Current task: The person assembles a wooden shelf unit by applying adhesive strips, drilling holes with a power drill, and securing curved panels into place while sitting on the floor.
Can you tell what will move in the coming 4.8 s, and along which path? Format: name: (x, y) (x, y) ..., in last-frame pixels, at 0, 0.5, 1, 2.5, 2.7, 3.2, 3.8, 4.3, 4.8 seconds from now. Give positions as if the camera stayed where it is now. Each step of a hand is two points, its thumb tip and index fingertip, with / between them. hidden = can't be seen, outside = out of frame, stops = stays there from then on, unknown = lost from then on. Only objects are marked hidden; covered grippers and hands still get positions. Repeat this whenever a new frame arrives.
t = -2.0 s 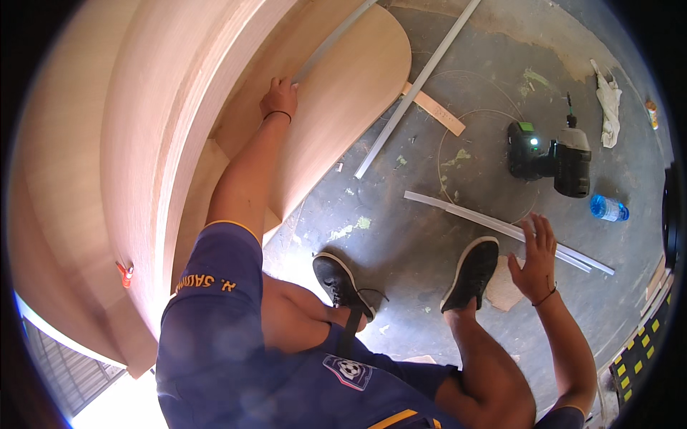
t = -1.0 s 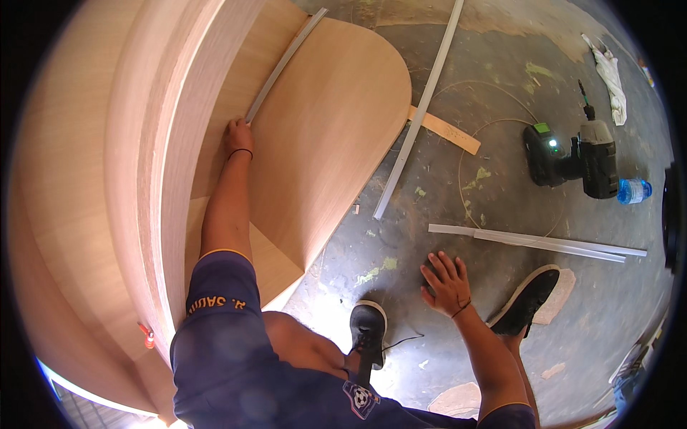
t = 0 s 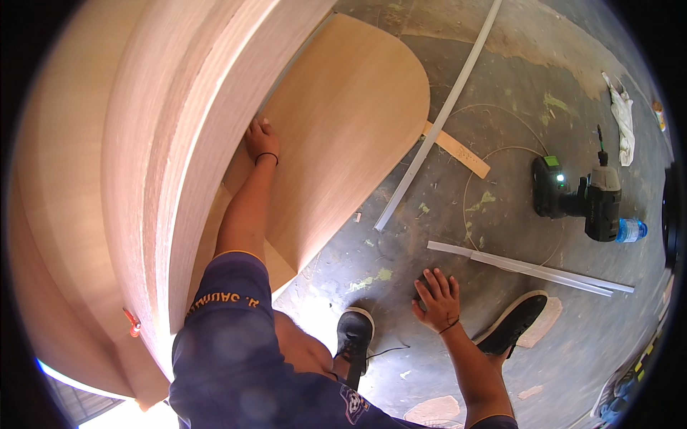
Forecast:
black and green cordless drill: (581, 199) (581, 199) (581, 199) (572, 190) (582, 193) (542, 200) (521, 230) (520, 228) (523, 219)
left hand: (265, 120)/(254, 118) (265, 124)/(251, 132) (264, 126)/(243, 132) (322, 188)/(302, 175) (336, 218)/(319, 189) (446, 150)/(468, 147) (431, 174)/(438, 165) (432, 176)/(438, 169) (439, 177)/(447, 174)
right hand: (417, 301)/(418, 283) (418, 300)/(419, 282) (418, 300)/(419, 282) (552, 208)/(565, 181) (563, 178)/(569, 169) (521, 207)/(523, 195) (511, 237)/(507, 221) (507, 238)/(509, 210) (507, 235)/(512, 203)

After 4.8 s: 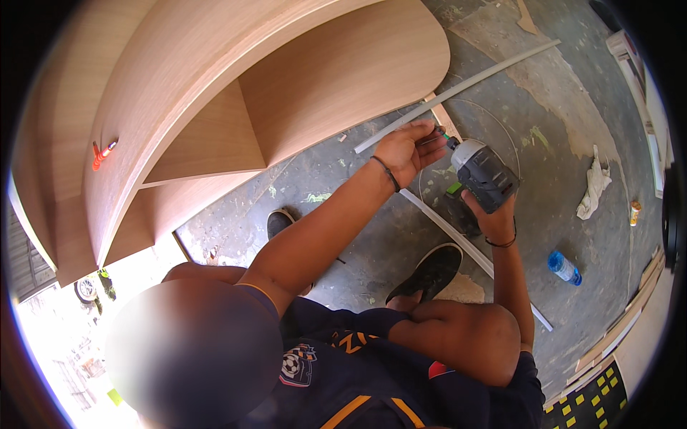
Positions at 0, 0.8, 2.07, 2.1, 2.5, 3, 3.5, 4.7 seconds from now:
black and green cordless drill: (481, 180) (478, 177) (473, 179) (473, 179) (473, 182) (470, 189) (475, 199) (475, 211)
left hand: (428, 124)/(434, 125) (425, 119)/(430, 130) (427, 117)/(432, 130) (428, 117)/(432, 130) (439, 111)/(439, 124) (445, 124)/(449, 132) (455, 124)/(465, 131) (437, 126)/(437, 127)
right hand: (462, 196)/(474, 173) (465, 197)/(478, 169) (463, 194)/(471, 169) (463, 194)/(472, 169) (463, 190)/(467, 175) (458, 194)/(464, 179) (462, 200)/(469, 186) (462, 206)/(473, 188)

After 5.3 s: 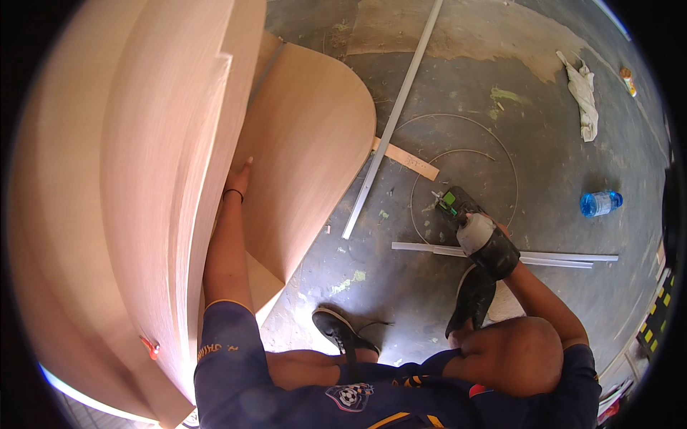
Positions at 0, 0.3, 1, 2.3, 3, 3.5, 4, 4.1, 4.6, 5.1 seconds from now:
short gray metal channel strip: (261, 84) (249, 97) (249, 99) (271, 52) stops
black and green cordless drill: (480, 236) (480, 243) (481, 249) (316, 159) (265, 155) (275, 142) (272, 141) (275, 140) (280, 138) (283, 137)
left hand: (251, 160)/(223, 161) (253, 162)/(221, 161) (252, 163)/(222, 158) (340, 174)/(345, 153) (251, 97)/(250, 108) (252, 89)/(250, 99) (253, 87)/(247, 95) (255, 86)/(248, 92) stops
right hand: (468, 237)/(465, 220) (466, 242)/(463, 226) (466, 245)/(463, 226) (336, 189)/(331, 143) (459, 129)/(458, 107) stops

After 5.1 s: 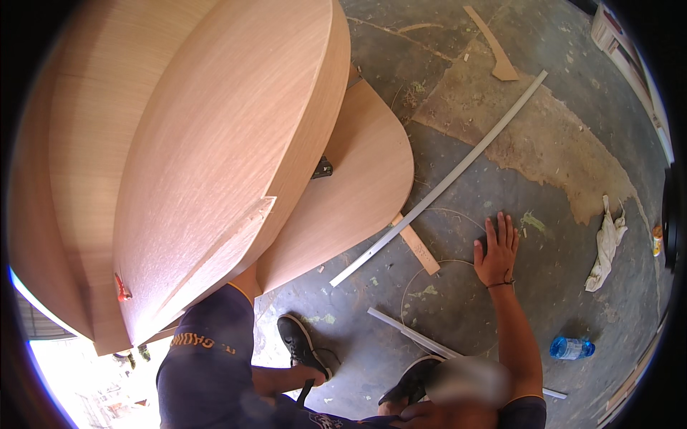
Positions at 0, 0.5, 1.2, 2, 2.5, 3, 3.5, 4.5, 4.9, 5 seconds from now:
black and green cordless drill: (322, 167) (321, 166) (324, 167) (324, 168) (323, 168) (325, 168) (319, 164) (316, 158) (315, 155) (313, 151)

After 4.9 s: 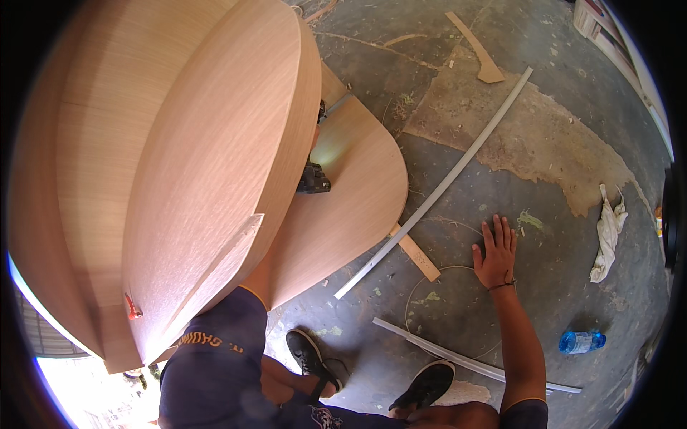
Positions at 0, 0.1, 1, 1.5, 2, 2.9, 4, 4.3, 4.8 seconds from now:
black and green cordless drill: (312, 173) (310, 169) (311, 156) (309, 154) (310, 155) (444, 309) (477, 327) (472, 330) (471, 333)
left hand: (315, 126)/(306, 132) (315, 126)/(306, 133) (318, 125)/(308, 131) (317, 125)/(307, 132) (316, 124)/(304, 129) (437, 332)/(430, 301) (397, 262)/(397, 258) (399, 264)/(399, 261) (390, 261)/(390, 259)

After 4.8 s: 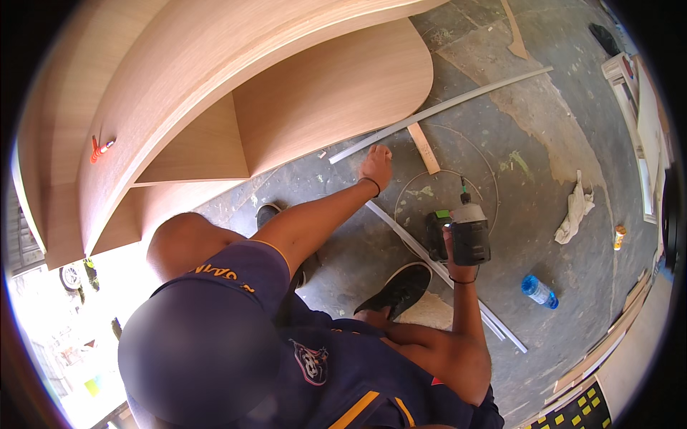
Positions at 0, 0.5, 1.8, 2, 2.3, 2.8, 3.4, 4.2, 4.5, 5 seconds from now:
black and green cordless drill: (462, 235) (459, 235) (460, 227) (463, 227) (466, 226) (461, 176) (375, 100) (295, 37) stops
left hand: (388, 157)/(387, 155) (434, 171)/(438, 174) (431, 167)/(432, 173) (436, 167)/(435, 171) (448, 163)/(449, 172) (366, 223)/(363, 208) (135, 188)/(108, 187) (357, 298)/(351, 279) (357, 307)/(352, 289) (360, 306)/(354, 287)
right hand: (441, 234)/(444, 226) (437, 241)/(445, 227) (444, 237)/(450, 223) (446, 236)/(451, 222) (447, 232)/(455, 220) (447, 187)/(450, 168) (355, 92)/(357, 90) (281, 46)/(287, 40) (273, 46)/(279, 41) (274, 46)/(280, 41)

